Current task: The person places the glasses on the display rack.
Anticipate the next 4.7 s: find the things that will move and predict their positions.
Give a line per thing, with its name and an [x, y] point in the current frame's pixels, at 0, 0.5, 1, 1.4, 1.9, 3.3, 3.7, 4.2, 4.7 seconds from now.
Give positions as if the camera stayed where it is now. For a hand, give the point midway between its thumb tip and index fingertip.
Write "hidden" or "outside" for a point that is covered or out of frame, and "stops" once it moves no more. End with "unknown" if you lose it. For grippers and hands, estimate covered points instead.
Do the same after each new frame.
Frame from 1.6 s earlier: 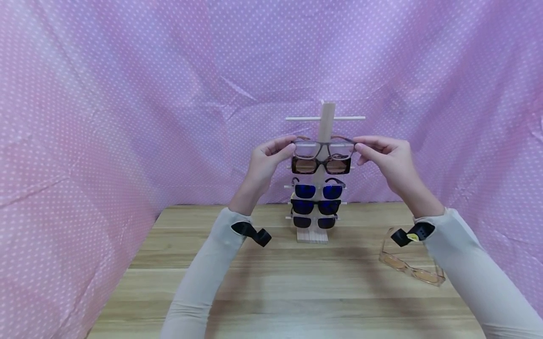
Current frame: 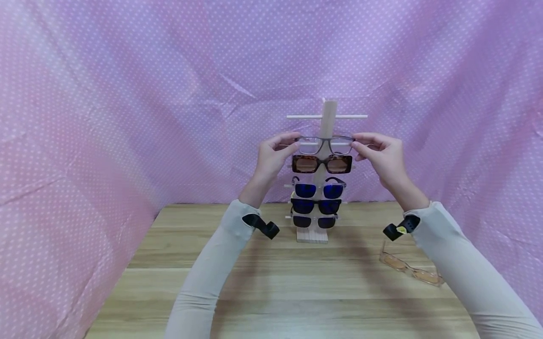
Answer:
translucent peach-tinted glasses: [410, 270] [410, 270] [410, 270] [410, 270] [410, 270] [408, 267] [404, 264] [397, 258] [393, 257]
left hand: [298, 138] [298, 139] [298, 140] [325, 162] [361, 216] [378, 254] stops
right hand: [353, 139] [353, 140] [362, 144] [379, 165] [406, 211] [437, 272] [434, 272] [425, 265] [424, 266]

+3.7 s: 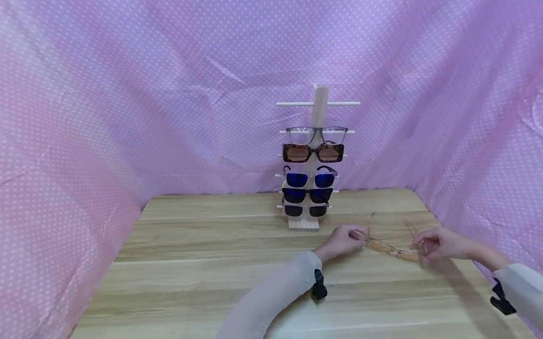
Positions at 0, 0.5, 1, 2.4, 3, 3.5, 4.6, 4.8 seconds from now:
translucent peach-tinted glasses: [394, 251] [387, 246] [383, 245] [395, 220] [405, 201] [416, 180] [416, 147] [412, 141]
left hand: [367, 242] [365, 239] [364, 242] [372, 219] [381, 201] [386, 179] [373, 142] [366, 136]
right hand: [421, 258] [413, 251] [412, 252] [419, 221] [431, 200] [452, 175] [462, 140] [460, 134]

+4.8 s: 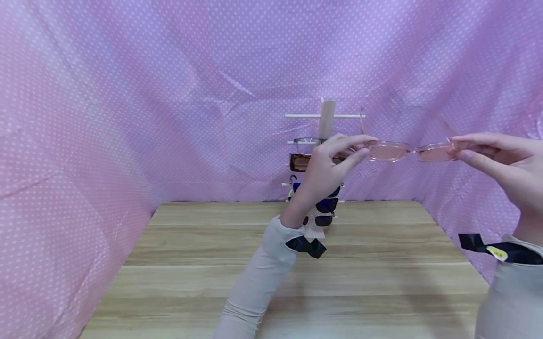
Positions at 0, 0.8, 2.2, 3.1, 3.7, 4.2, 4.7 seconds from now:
translucent peach-tinted glasses: [413, 151] [367, 134] [332, 119] [330, 117] stops
left hand: [371, 146] [323, 127] [297, 108] stops
right hand: [463, 146] [413, 130] [367, 116] [362, 112] stops

